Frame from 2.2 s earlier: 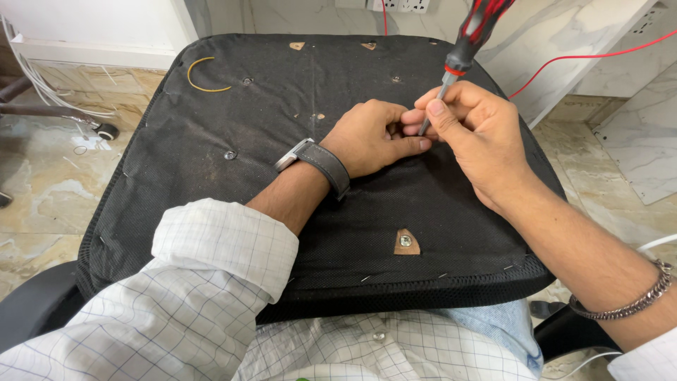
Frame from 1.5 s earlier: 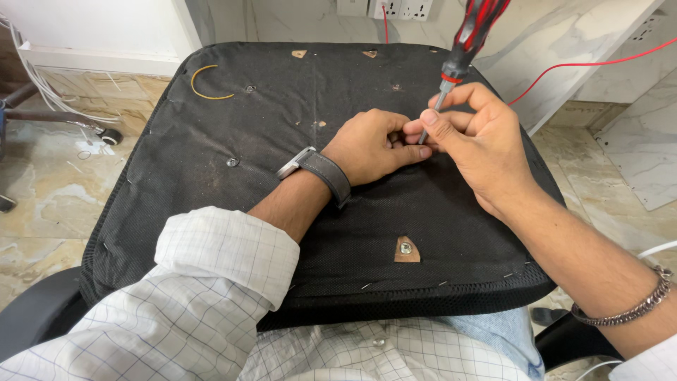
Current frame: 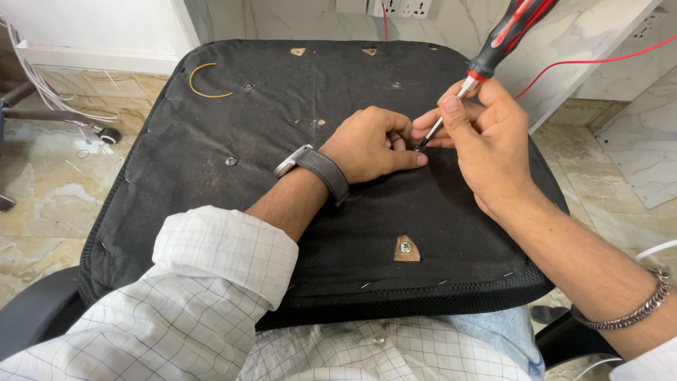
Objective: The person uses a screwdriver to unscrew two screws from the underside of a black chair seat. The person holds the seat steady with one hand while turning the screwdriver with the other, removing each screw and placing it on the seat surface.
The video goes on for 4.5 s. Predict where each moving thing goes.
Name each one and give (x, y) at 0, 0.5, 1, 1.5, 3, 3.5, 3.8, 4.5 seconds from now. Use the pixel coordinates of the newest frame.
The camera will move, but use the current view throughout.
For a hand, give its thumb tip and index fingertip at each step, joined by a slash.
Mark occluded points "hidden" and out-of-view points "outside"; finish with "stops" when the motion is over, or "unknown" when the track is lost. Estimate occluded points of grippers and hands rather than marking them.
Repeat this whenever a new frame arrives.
red and black screwdriver: (487, 60) (481, 60) (481, 63) (468, 63) (449, 55) (445, 61) (468, 54) (461, 57)
right hand: (447, 96)/(443, 99) (441, 97)/(438, 102) (441, 98)/(437, 106) (431, 105)/(438, 109) (430, 108)/(423, 111) (432, 111)/(422, 114) (438, 101)/(427, 107) (431, 108)/(419, 110)

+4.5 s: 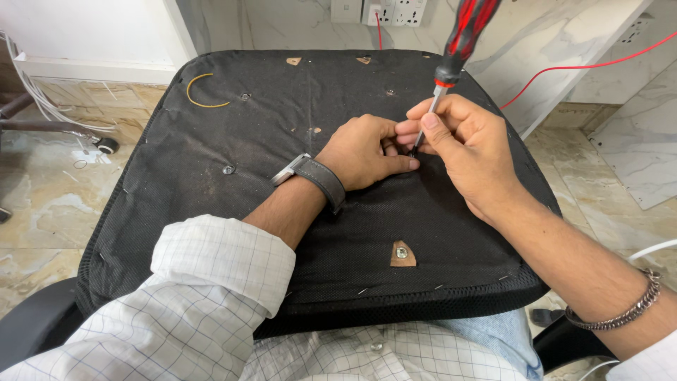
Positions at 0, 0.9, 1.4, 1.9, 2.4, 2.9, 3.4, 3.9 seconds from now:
right hand: (424, 115)/(413, 117) (418, 122)/(415, 126) (423, 118)/(426, 121) (425, 117)/(430, 120) (427, 114)/(430, 118) (426, 117)/(425, 114) (427, 116)/(427, 117) (431, 114)/(432, 113)

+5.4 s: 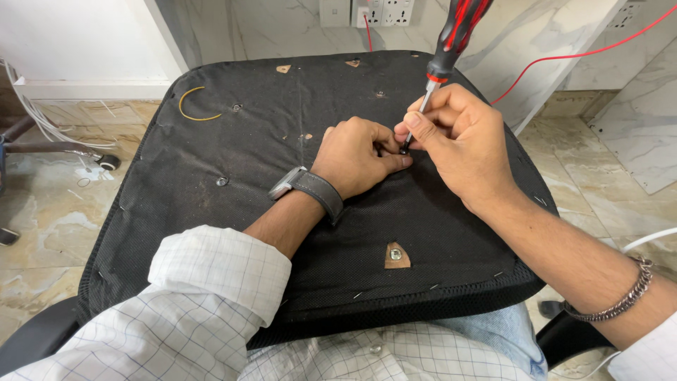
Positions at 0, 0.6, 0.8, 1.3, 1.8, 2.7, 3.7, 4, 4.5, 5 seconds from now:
red and black screwdriver: (444, 59) (436, 61) (442, 62) (458, 60) (465, 67) (424, 112) (431, 108) (437, 106) (450, 127) (454, 138)
black screw: (404, 151) (403, 150) (404, 150) (399, 147) (393, 147) hidden hidden (286, 151) stops
silver-headed screw: (396, 254) (396, 254) (396, 254) (396, 254) (396, 254) (396, 254) (396, 254) (396, 254) (406, 241) (399, 241)
left hand: (408, 164)/(394, 157) (406, 165)/(399, 156) (407, 165)/(390, 160) (409, 158)/(388, 154) (391, 157)/(389, 146) (361, 262)/(337, 185) (352, 231)/(346, 174) (393, 278)/(383, 212) (403, 251)/(393, 241) (401, 251)/(392, 235)
right hand: (411, 114)/(416, 113) (411, 113)/(413, 113) (417, 110)/(416, 108) (421, 108)/(415, 104) (416, 114)/(410, 114) (397, 174)/(395, 179) (401, 173)/(401, 176) (401, 172)/(401, 178) (410, 204)/(414, 203) (406, 212)/(410, 207)

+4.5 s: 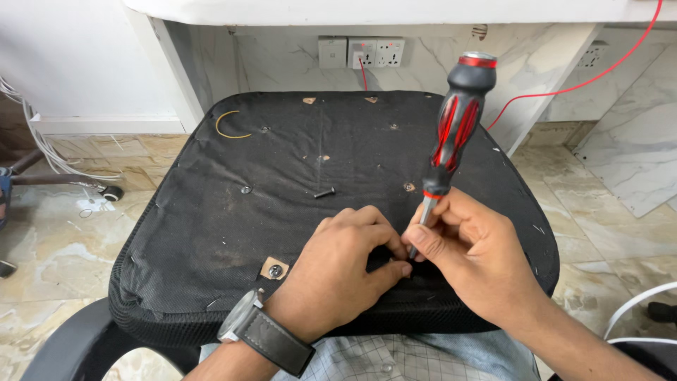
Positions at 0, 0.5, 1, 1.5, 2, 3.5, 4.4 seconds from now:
red and black screwdriver: (444, 159) (449, 169) (446, 162) (454, 158) (451, 167) (452, 165) (431, 167)
silver-headed screw: (410, 262) (404, 263) (403, 262) (398, 256) (402, 262) (402, 260) hidden
left hand: (407, 273)/(398, 264) (405, 273)/(396, 258) (406, 272)/(395, 261) (404, 266)/(395, 252) (411, 272)/(393, 263) (409, 268)/(392, 248) (402, 263)/(388, 249)

